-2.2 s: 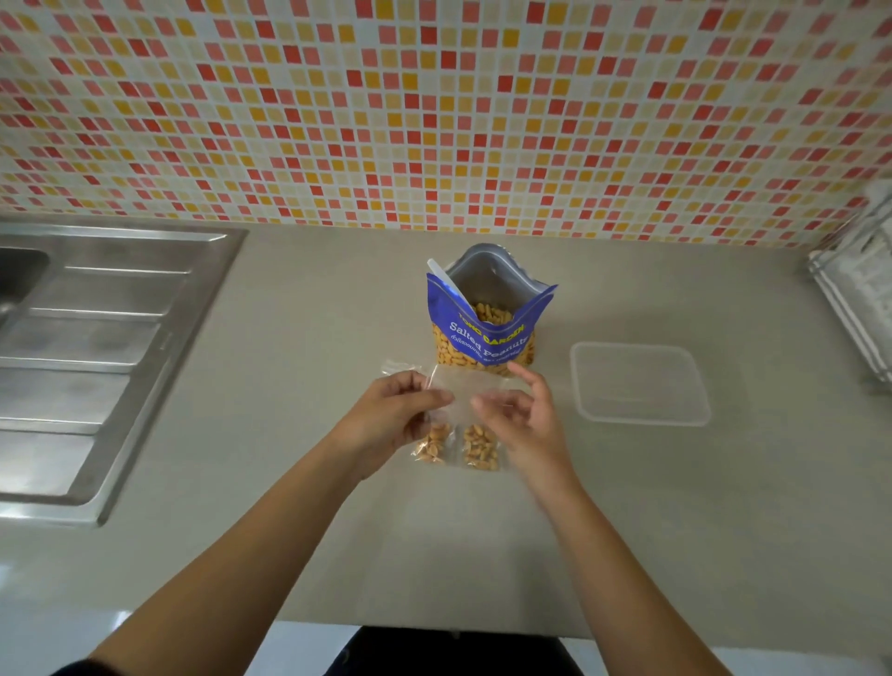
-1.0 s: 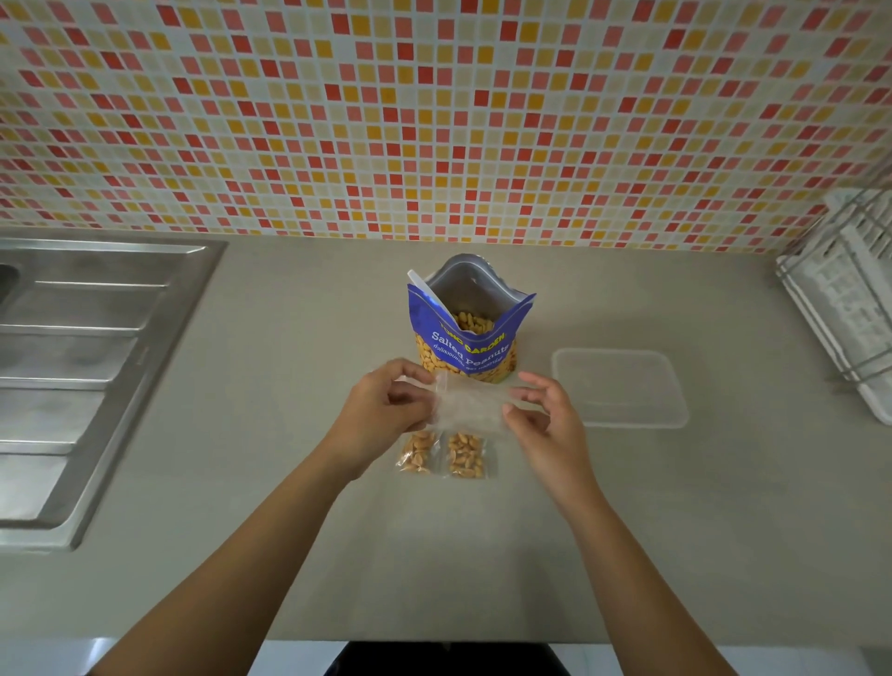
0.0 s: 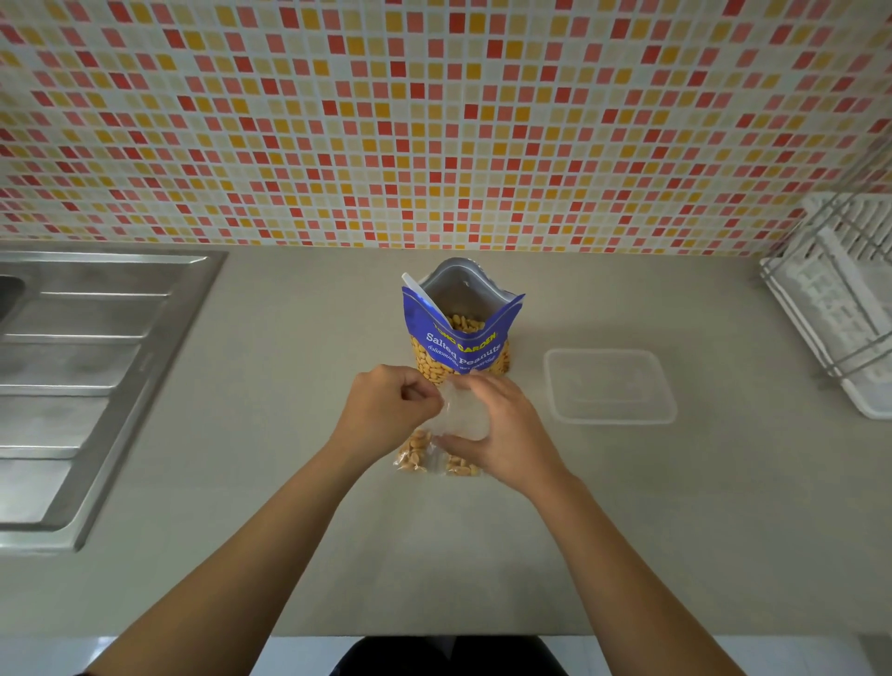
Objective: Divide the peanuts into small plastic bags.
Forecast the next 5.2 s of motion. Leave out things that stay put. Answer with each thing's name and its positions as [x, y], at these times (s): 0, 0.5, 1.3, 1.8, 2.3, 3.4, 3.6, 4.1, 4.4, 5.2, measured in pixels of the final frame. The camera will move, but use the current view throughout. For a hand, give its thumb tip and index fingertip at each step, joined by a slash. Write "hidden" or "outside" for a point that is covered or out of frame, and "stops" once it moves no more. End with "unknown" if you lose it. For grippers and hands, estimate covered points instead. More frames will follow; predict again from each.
white plastic spoon: [421, 293] [438, 305] [448, 308] [443, 293] [411, 281] [426, 156] [434, 254] [463, 302] [464, 293] [431, 284]
small clear zip bag: [460, 410] [505, 362] [512, 322] [530, 308] [518, 298] [503, 275] [527, 278] [530, 292] stops
left hand: [437, 398]/[438, 403] [427, 267]/[419, 264] [442, 287]/[449, 297] [422, 260]/[429, 268] [376, 250]/[384, 257] [412, 92]/[416, 109] [423, 208]/[423, 222] [460, 266]/[454, 278] [455, 265]/[454, 285] [398, 246]/[406, 262]
right hand: [429, 439]/[445, 380] [470, 380]/[495, 338] [480, 332]/[500, 298] [499, 314]/[523, 283] [483, 307]/[512, 271] [470, 273]/[497, 245] [499, 276]/[524, 254] [505, 296]/[523, 273] [503, 295]/[522, 274] [508, 290]/[533, 270]

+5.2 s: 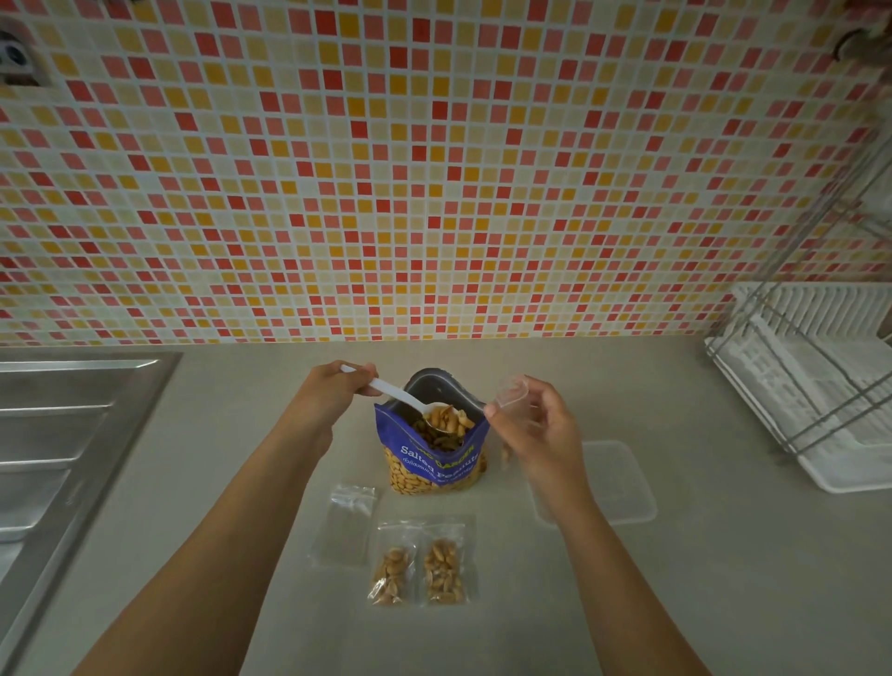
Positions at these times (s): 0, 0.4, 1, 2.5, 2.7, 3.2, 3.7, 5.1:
white plastic spoon: [404, 397] [382, 374] [418, 327] [414, 403] stops
small clear zip bag: [513, 411] [491, 410] [478, 400] [513, 436] [507, 478] [490, 562] stops
small clear zip bag: [346, 524] [346, 524] [346, 524] [346, 524] [346, 524] [346, 524] [346, 524] [319, 533]
left hand: [369, 362]/[378, 374] [345, 339]/[352, 351] [402, 278]/[404, 288] [492, 489]/[481, 462] [482, 516]/[486, 516] [463, 587]/[477, 619] [462, 559]/[447, 588] [311, 538]/[306, 532]
right hand: [485, 409]/[507, 385] [459, 418]/[486, 384] [444, 399]/[473, 367] [495, 414]/[513, 412] [498, 456]/[512, 451] [503, 534]/[504, 529] [504, 536]/[504, 530] [343, 520]/[338, 510]

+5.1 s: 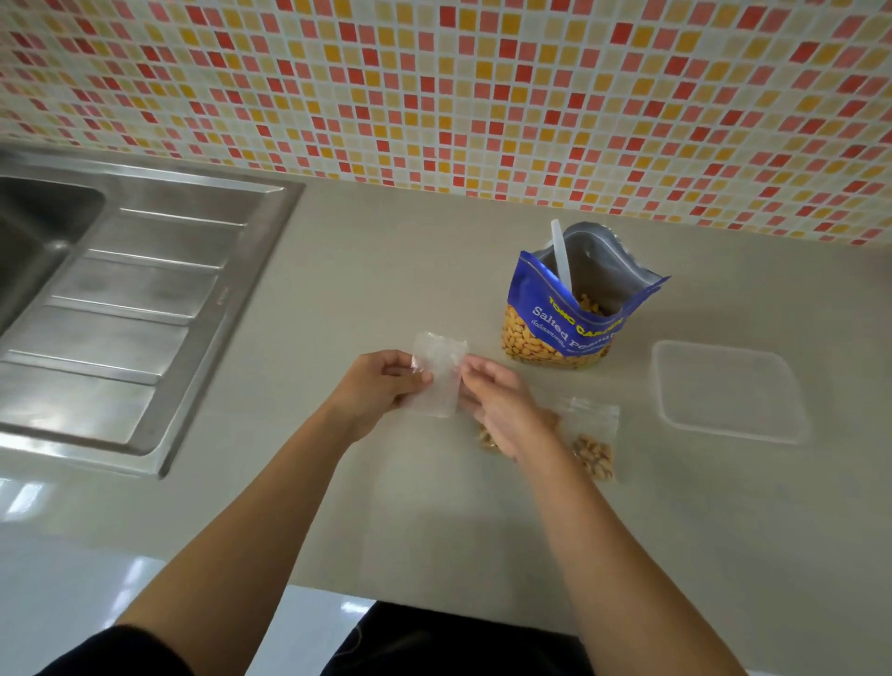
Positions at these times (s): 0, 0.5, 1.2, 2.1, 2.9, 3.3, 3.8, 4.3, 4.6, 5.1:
white plastic spoon: [562, 256] [562, 256] [562, 256] [562, 256] [562, 256] [562, 256] [562, 256] [570, 274] [579, 280] [567, 287]
small clear zip bag: [438, 374] [458, 390] [490, 444] [573, 454] [576, 442] [573, 439] [596, 436] [653, 390] [664, 348] [654, 334]
small clear zip bag: [431, 375] [416, 383] [434, 422] stops
left hand: [431, 376]/[425, 370] [413, 380]/[407, 380] [445, 400]/[440, 380] [528, 446]/[542, 435] [513, 428]/[532, 420] [547, 417]/[552, 415] [569, 396]/[569, 405] [585, 227]/[574, 221] [588, 238]/[572, 243] [565, 252]/[570, 265]
right hand: [462, 367]/[456, 358] [475, 374]/[474, 370] [502, 412]/[500, 419] [579, 461]/[600, 433] [612, 452]/[621, 400] [527, 457]/[559, 383] [560, 440]/[580, 395] [607, 392]/[637, 343] [620, 353]/[647, 313] [615, 342]/[628, 300]

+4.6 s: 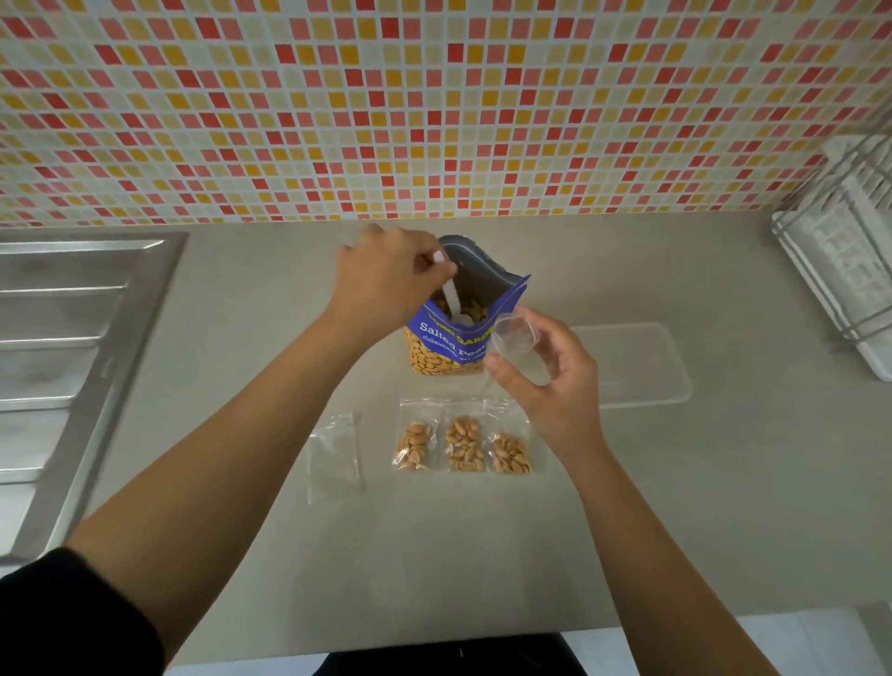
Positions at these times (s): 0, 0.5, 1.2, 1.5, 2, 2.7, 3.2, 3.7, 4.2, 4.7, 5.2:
white plastic spoon: [450, 291] [448, 298] [431, 278] [406, 268] [391, 225] [423, 140] [458, 294] [450, 282] [421, 271] [413, 214] [418, 149]
small clear zip bag: [519, 347] [510, 337] [534, 316] [526, 301] [492, 288] [505, 276] [528, 308] [529, 312] [538, 308] [506, 298] [512, 295]
left hand: [442, 252]/[433, 259] [434, 266]/[443, 278] [388, 236]/[403, 246] [362, 229]/[377, 240] [341, 184]/[348, 186] [391, 39]/[401, 64] [448, 260]/[447, 270] [415, 241]/[432, 252] [370, 236]/[386, 245] [356, 156]/[371, 164] [391, 82]/[405, 104]
right hand: [487, 357]/[509, 314] [483, 347]/[493, 304] [503, 324]/[526, 280] [492, 306]/[521, 262] [457, 297]/[485, 259] [476, 270]/[511, 238] [508, 293]/[519, 274] [508, 298]/[519, 277] [509, 297]/[541, 265] [473, 300]/[504, 257] [490, 285]/[519, 258]

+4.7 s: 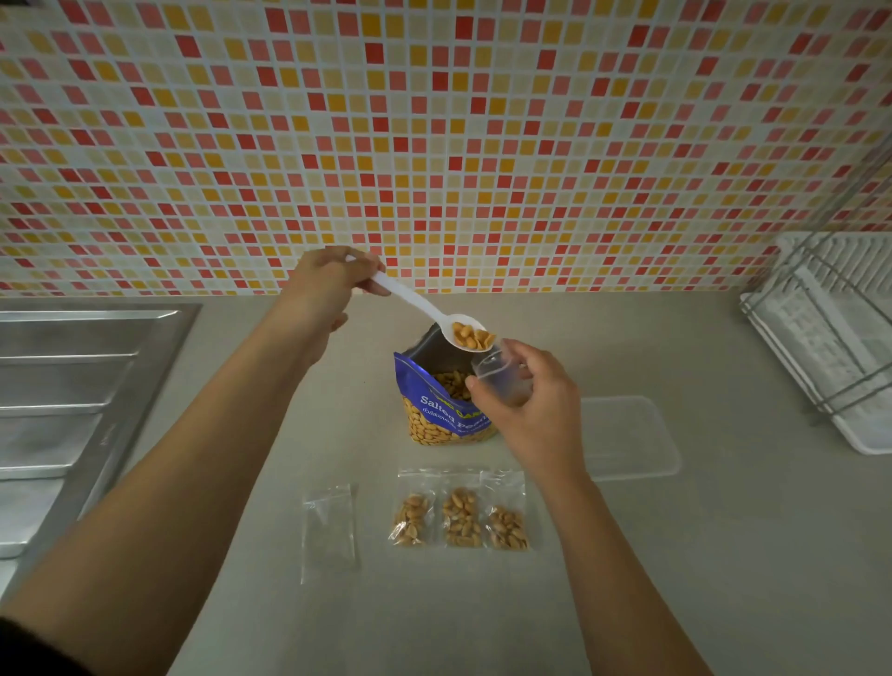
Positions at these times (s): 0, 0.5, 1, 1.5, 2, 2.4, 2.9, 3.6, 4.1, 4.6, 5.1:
white plastic spoon: [420, 302] [428, 256] [429, 372] stops
small clear zip bag: [502, 376] [507, 374] [513, 382] [437, 423] [424, 591] [420, 598] stops
small clear zip bag: [329, 531] [329, 531] [329, 531] [329, 531] [329, 531] [329, 531] [333, 520] [417, 476] [439, 471] [455, 472] [459, 472]
left hand: [371, 253]/[384, 260] [407, 203]/[417, 218] [417, 333]/[410, 303] [443, 476]/[436, 468] [415, 605]/[407, 616] [359, 534]/[347, 535] [316, 495]/[322, 488] [393, 454]/[407, 458] [420, 456]/[430, 446] [425, 463]/[430, 458] [425, 462]/[427, 455]
right hand: [471, 378]/[499, 339] [487, 365]/[513, 340] [513, 347]/[528, 336] [456, 410]/[456, 398] [447, 557]/[447, 554] [440, 544]/[452, 543] [395, 509]/[404, 499] [447, 461]/[474, 417] [463, 462]/[491, 406] [477, 465]/[498, 410] [499, 453]/[514, 413]

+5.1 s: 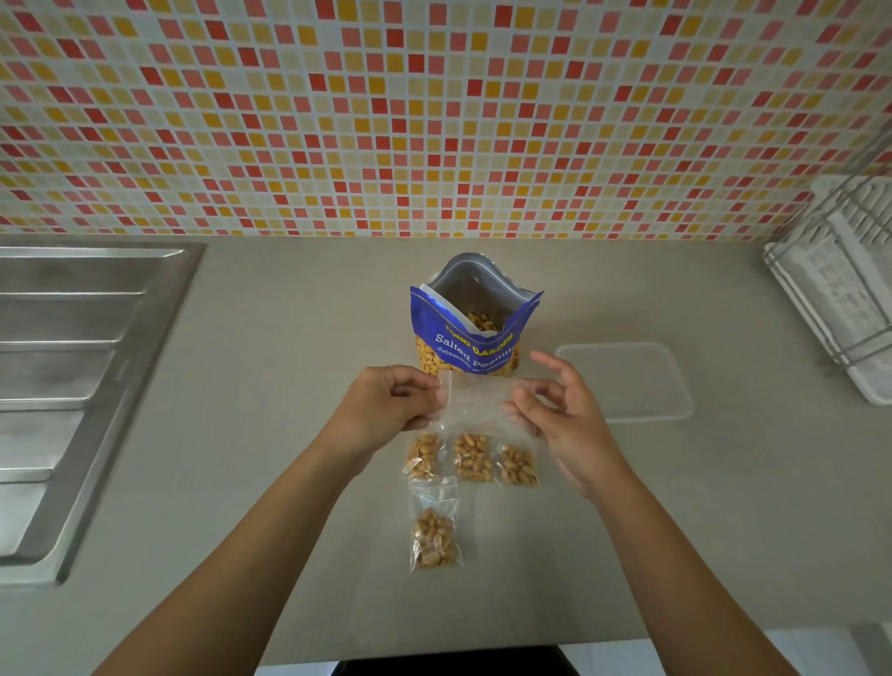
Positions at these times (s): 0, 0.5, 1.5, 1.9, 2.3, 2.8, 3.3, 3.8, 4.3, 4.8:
white plastic spoon: [449, 307] [449, 307] [449, 307] [449, 307] [449, 307] [449, 307] [456, 312] [485, 295] [475, 303] [466, 310]
small clear zip bag: [478, 403] [496, 406] [494, 416] [494, 421] [489, 426] [510, 407] [540, 380] [565, 354] [567, 345] [596, 357]
left hand: [442, 396]/[443, 389] [453, 402]/[453, 399] [466, 409]/[465, 406] [465, 412]/[462, 411] [462, 416]/[457, 414] [432, 343]/[436, 343] [437, 272]/[421, 279] [486, 266]/[477, 271] [471, 297]/[470, 306] [443, 266]/[452, 282]
right hand: [516, 389]/[532, 350] [501, 430]/[513, 362] [466, 441]/[464, 379] [461, 454]/[463, 380] [461, 454]/[461, 382] [476, 430]/[486, 372] [491, 402]/[511, 342] [515, 374]/[540, 327] [514, 369]/[537, 317] [533, 371]/[560, 323]

